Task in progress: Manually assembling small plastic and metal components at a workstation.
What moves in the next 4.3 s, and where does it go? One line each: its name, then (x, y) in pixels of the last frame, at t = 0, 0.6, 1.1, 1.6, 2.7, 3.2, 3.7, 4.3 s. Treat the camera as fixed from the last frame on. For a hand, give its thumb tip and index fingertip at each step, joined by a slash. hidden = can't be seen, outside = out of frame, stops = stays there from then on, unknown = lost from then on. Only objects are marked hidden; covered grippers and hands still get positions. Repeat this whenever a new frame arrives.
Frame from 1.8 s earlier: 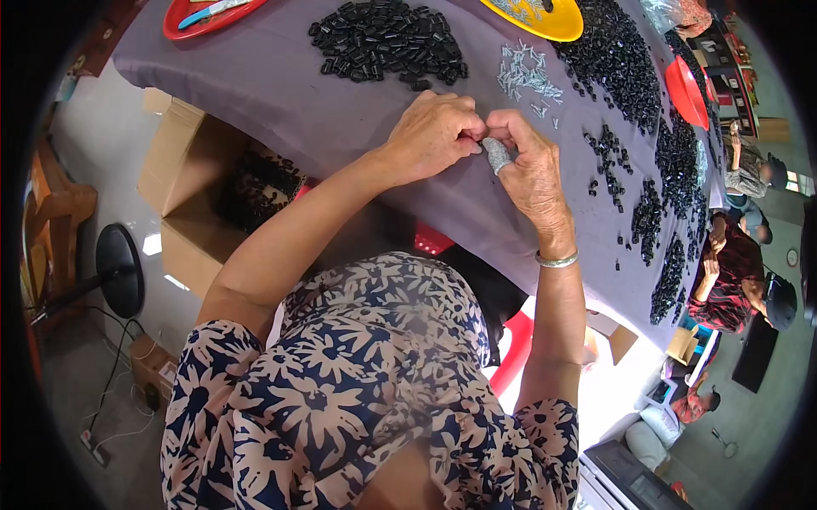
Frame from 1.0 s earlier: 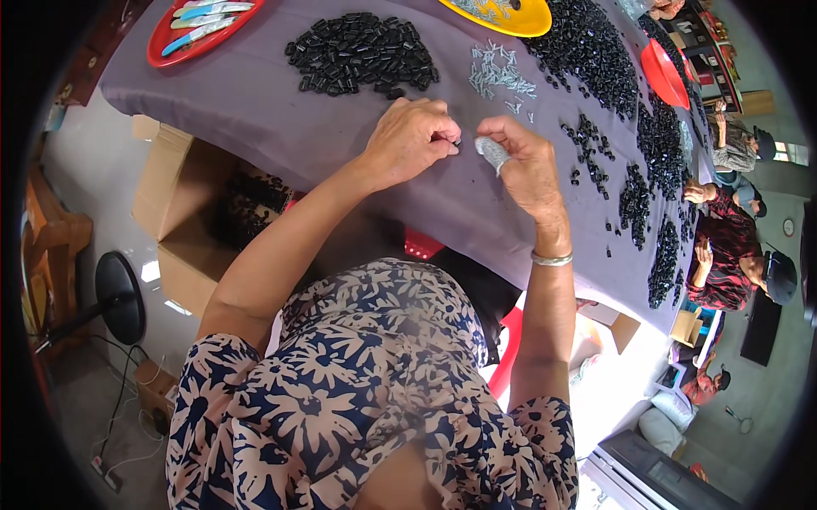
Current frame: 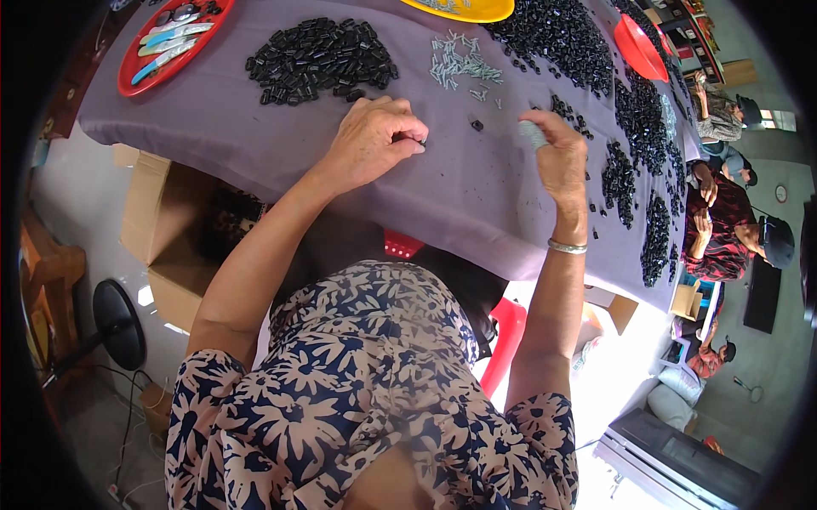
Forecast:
small black plastic cap: (476, 125) (480, 128) (484, 130) (451, 131) hidden hidden hidden hidden
left hand: (417, 149)/(416, 141) (416, 149)/(417, 144) (419, 149)/(417, 143) (423, 151)/(421, 143) (422, 147)/(421, 133) (419, 153)/(432, 120) (425, 170)/(437, 129) (410, 153)/(416, 131)
right hand: (525, 128)/(522, 116) (488, 138)/(485, 126) (484, 139)/(481, 129) (457, 136)/(452, 122) (441, 140)/(431, 128) (427, 150)/(432, 143) (432, 162)/(429, 159) (428, 149)/(429, 152)

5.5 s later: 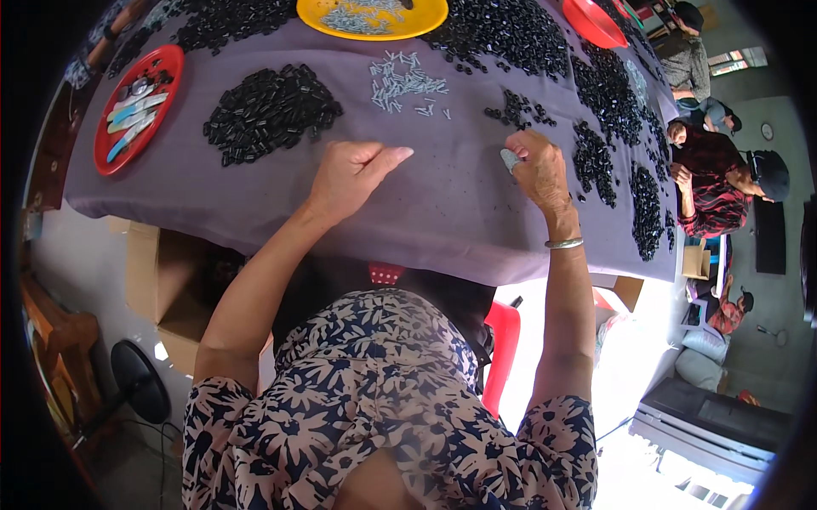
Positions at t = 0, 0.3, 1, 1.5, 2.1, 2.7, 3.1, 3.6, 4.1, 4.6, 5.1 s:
small black plastic shell: hidden hidden hidden (409, 177) (409, 175) (410, 176) (408, 174) (407, 172) (403, 159) stops
left hand: (399, 152)/(377, 174) (415, 181)/(411, 154) (403, 181)/(406, 167) (402, 183)/(404, 175) (402, 181)/(403, 173) (402, 181)/(403, 173) (403, 182)/(405, 173) (402, 173)/(402, 166) (399, 167)/(400, 159) stops
right hand: (509, 150)/(512, 141) (432, 173)/(427, 160) (432, 155)/(432, 141) (458, 116)/(454, 105) (468, 104)/(461, 102) (444, 96)/(441, 93) (436, 96)/(439, 98) (466, 109)/(462, 106) (438, 140)/(435, 131) (413, 155)/(410, 150) (410, 158)/(405, 151)

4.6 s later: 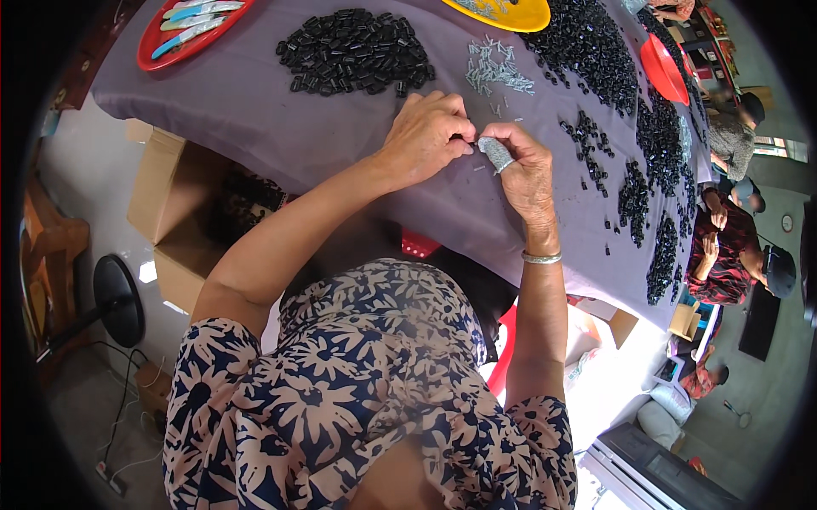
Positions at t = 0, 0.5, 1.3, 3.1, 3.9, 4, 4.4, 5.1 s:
small black plastic cap: hidden hidden hidden (516, 146) (477, 141) (476, 139) hidden hidden
left hand: (463, 147)/(466, 143) (465, 148)/(464, 139) (458, 144)/(461, 134) (465, 146)/(468, 139) (466, 148)/(468, 143) (465, 147)/(466, 140) (473, 156)/(484, 118) (462, 156)/(481, 120)
right hand: (483, 141)/(482, 136) (481, 143)/(480, 135) (601, 194)/(605, 183) (519, 151)/(520, 139) (492, 146)/(482, 131) (492, 147)/(480, 132) (481, 147)/(477, 139) (465, 165)/(472, 163)

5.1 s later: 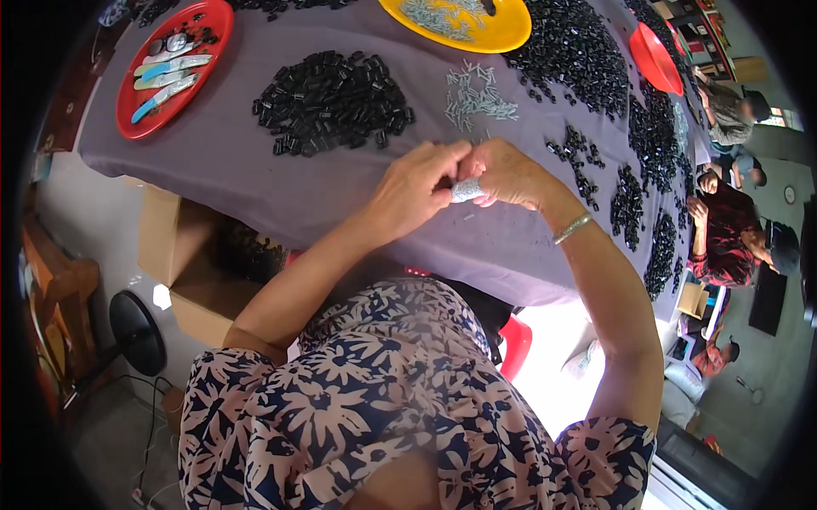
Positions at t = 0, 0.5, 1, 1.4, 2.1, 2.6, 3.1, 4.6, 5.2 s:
left hand: (451, 185)/(466, 151) (407, 116)/(412, 104) (430, 150)/(438, 138) (444, 156)/(435, 154) (447, 140)/(412, 162) (446, 143)/(408, 162) (453, 166)/(460, 147) (463, 194)/(462, 187) (461, 192)/(456, 181)
right hand: (455, 193)/(462, 189) (493, 193)/(497, 182) (504, 176)/(512, 169) (606, 202)/(609, 191) (587, 182)/(585, 169) (583, 190)/(583, 182) (504, 180)/(509, 177) (525, 149)/(523, 151) (469, 183)/(471, 177)

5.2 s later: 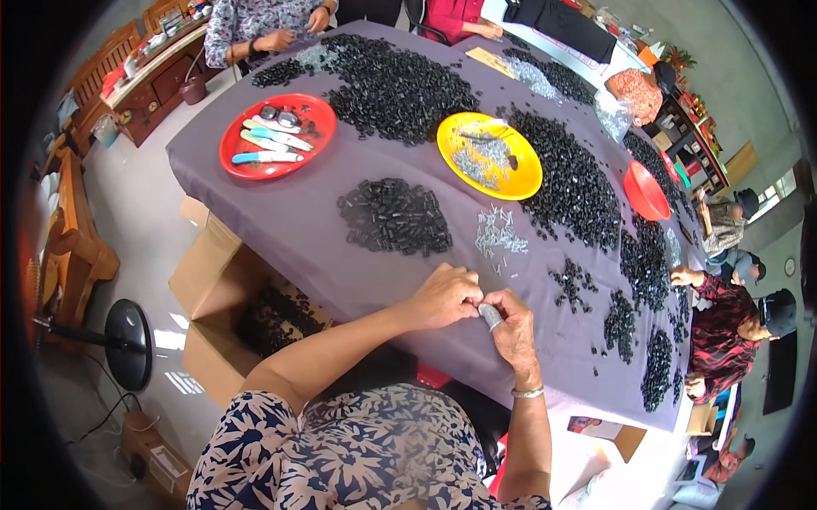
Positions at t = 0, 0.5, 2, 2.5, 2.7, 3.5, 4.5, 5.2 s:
right hand: (482, 308)/(484, 302) (482, 301)/(486, 295) (501, 312)/(502, 299) (555, 299)/(561, 296) (551, 299)/(556, 295) (495, 310)/(492, 300) (489, 312)/(485, 300) (478, 315)/(485, 311)

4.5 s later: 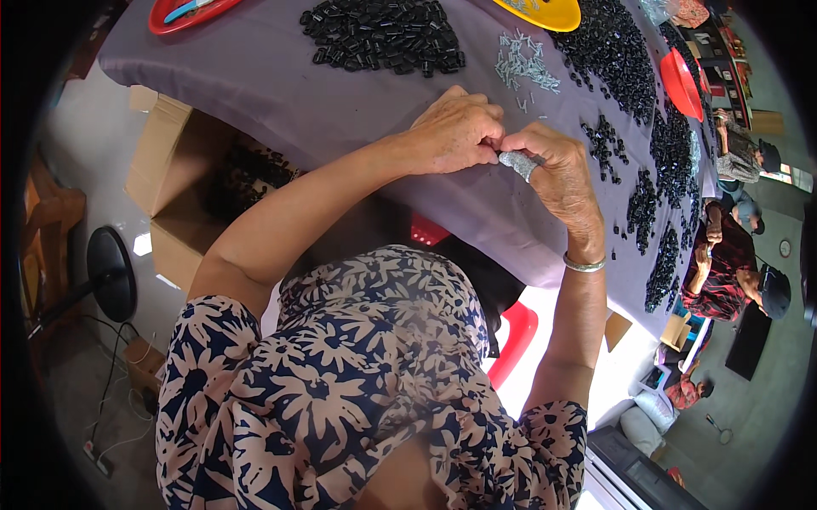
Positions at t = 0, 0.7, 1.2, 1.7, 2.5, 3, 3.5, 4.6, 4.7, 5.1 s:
small black plastic shell: (495, 153) hidden hidden hidden hidden (446, 76) stops
left hand: (489, 160)/(485, 150) (481, 164)/(485, 154) (471, 165)/(477, 161) (436, 87)/(456, 64) (460, 120)/(470, 106) (478, 125)/(440, 130) (487, 127)/(435, 131) (482, 151)/(502, 124) (483, 153)/(500, 127) (475, 146)/(493, 128)
right hand: (509, 160)/(506, 143) (495, 162)/(504, 157) (485, 172)/(494, 172) (600, 166)/(607, 158) (619, 222)/(625, 207) (595, 165)/(590, 150) (617, 170)/(613, 154) (497, 146)/(500, 136) (495, 150)/(496, 141) (541, 132)/(540, 119)

